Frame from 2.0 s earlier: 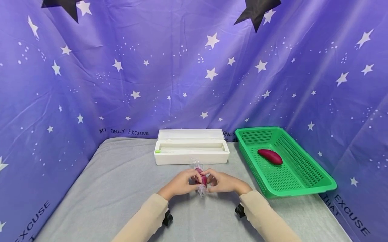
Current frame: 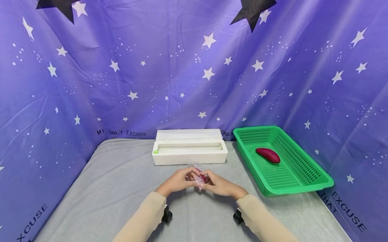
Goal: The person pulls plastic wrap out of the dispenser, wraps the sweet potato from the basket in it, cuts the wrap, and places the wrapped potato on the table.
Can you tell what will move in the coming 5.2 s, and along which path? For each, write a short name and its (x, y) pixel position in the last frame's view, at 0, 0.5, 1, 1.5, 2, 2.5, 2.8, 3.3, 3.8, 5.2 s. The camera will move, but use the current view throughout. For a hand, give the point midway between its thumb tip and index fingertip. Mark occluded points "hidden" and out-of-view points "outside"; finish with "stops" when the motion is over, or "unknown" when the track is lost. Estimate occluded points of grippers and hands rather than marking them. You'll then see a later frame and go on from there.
left hand: (201, 181) (201, 178) (201, 177) (201, 174) (195, 173) (196, 169) (197, 168) (197, 167) (200, 169) (203, 178)
right hand: (203, 182) (203, 177) stops

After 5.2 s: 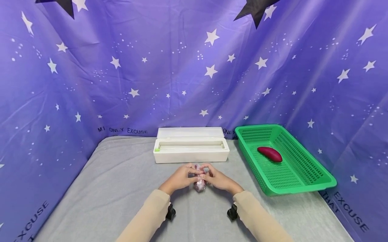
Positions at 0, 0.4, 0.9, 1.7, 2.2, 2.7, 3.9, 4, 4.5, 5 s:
plastic-wrapped purple sweet potato: (200, 179) (200, 179) (201, 179) (199, 181) (200, 182) (199, 182) (197, 173) (197, 171) (195, 170) (188, 165)
left hand: (204, 177) (204, 176) (201, 177) (202, 182) (199, 184) (199, 184) (195, 167) (195, 166) (195, 170) (188, 167)
right hand: (203, 173) (204, 177) (207, 169) (210, 180) (208, 184) (206, 185) (205, 175) (205, 175) (203, 173) (198, 169)

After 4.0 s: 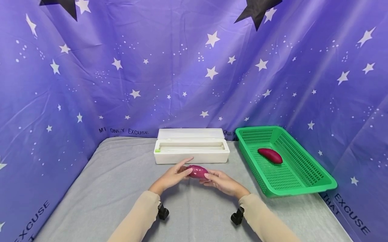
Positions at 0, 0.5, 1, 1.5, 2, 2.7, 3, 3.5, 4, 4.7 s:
plastic-wrapped purple sweet potato: (197, 172) (196, 171) (189, 166) (183, 164) (170, 164) (143, 162) (135, 161) (133, 165) stops
left hand: (195, 167) (195, 171) (188, 167) (180, 165) (165, 165) (136, 162) (127, 162) (125, 167) stops
right hand: (205, 176) (204, 174) (198, 169) (197, 169) (184, 168) (157, 166) (150, 165) (146, 172) stops

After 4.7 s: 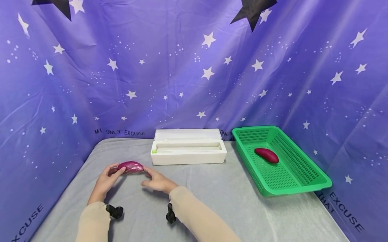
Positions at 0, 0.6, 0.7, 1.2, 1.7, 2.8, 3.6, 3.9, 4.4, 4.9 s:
left hand: (122, 167) (122, 168) (122, 168) (120, 168) (118, 163) (158, 150) (167, 151) stops
right hand: (143, 176) (143, 178) (144, 177) (146, 175) (153, 170) (195, 149) (217, 148) stops

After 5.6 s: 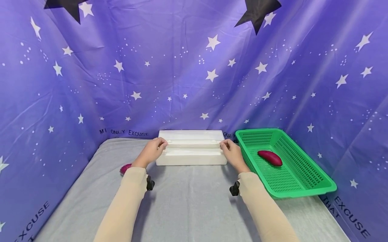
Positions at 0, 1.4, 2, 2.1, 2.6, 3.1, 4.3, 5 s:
clear plastic wrap sheet: (193, 144) (195, 137) (195, 135) (195, 134) (196, 133) (196, 130) (196, 128) (197, 136)
left hand: (168, 145) (166, 131) (165, 126) (165, 125) (164, 121) (162, 117) (160, 113) (162, 127)
right hand: (224, 144) (229, 131) (232, 126) (232, 125) (234, 121) (236, 117) (241, 114) (243, 128)

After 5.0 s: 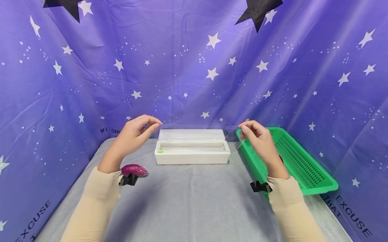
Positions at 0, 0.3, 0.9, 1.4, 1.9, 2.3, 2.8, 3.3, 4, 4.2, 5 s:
clear plastic wrap sheet: (198, 135) (198, 137) (197, 153) (196, 166) (196, 174) (196, 178) (196, 182) (196, 185) stops
left hand: (162, 127) (164, 131) (168, 149) (170, 167) (170, 181) (170, 191) (170, 200) (169, 208) (172, 192) (172, 187) (187, 178)
right hand: (244, 128) (241, 133) (235, 148) (232, 165) (230, 180) (230, 188) (230, 198) (229, 203) (229, 191) (231, 184) (256, 150)

